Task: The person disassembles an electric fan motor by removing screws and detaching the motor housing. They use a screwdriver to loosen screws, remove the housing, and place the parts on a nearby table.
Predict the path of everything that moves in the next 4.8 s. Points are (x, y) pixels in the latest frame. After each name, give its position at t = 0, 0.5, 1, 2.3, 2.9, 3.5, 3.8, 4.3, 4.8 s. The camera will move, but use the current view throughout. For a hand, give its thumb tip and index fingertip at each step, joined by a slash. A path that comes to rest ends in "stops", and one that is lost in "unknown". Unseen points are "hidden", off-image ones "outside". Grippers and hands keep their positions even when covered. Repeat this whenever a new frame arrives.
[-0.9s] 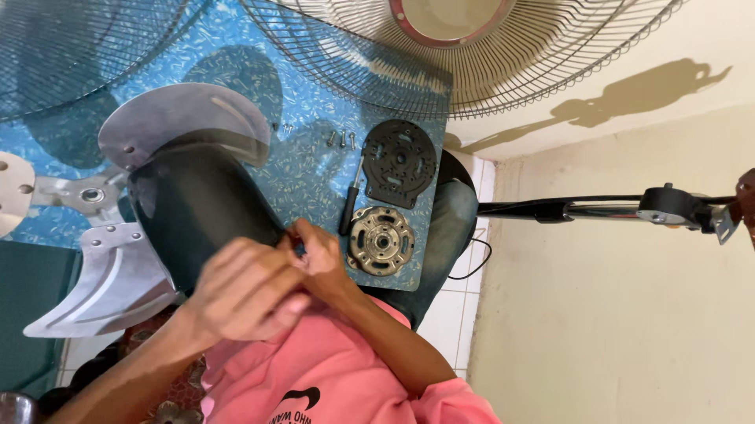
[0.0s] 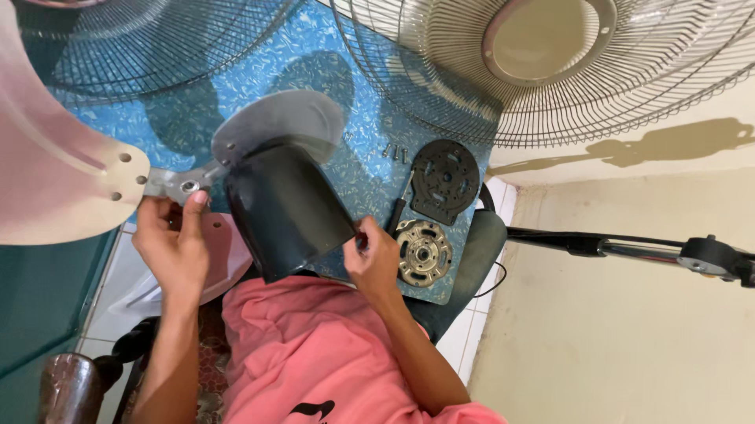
three-blade metal fan propeller: (189, 186) (229, 159) (237, 110) (266, 76) (267, 88) stops
black plastic motor housing: (287, 210) (333, 207) (341, 206) (322, 206) (316, 201) (318, 200) (330, 199) stops
left hand: (200, 194)/(183, 199) (233, 171)/(220, 168) (240, 127)/(221, 134) (263, 96)/(240, 81) (264, 105)/(243, 100) (248, 135)/(225, 112) (246, 186)/(229, 170) (311, 240)/(295, 196) (398, 302)/(432, 243)
right hand: (350, 231)/(357, 233) (387, 248)/(383, 233) (387, 246)/(387, 230) (374, 238)/(375, 226) (363, 230)/(372, 216) (359, 231)/(372, 213) (358, 239)/(374, 213) (372, 254)/(395, 225) (413, 294)/(476, 241)

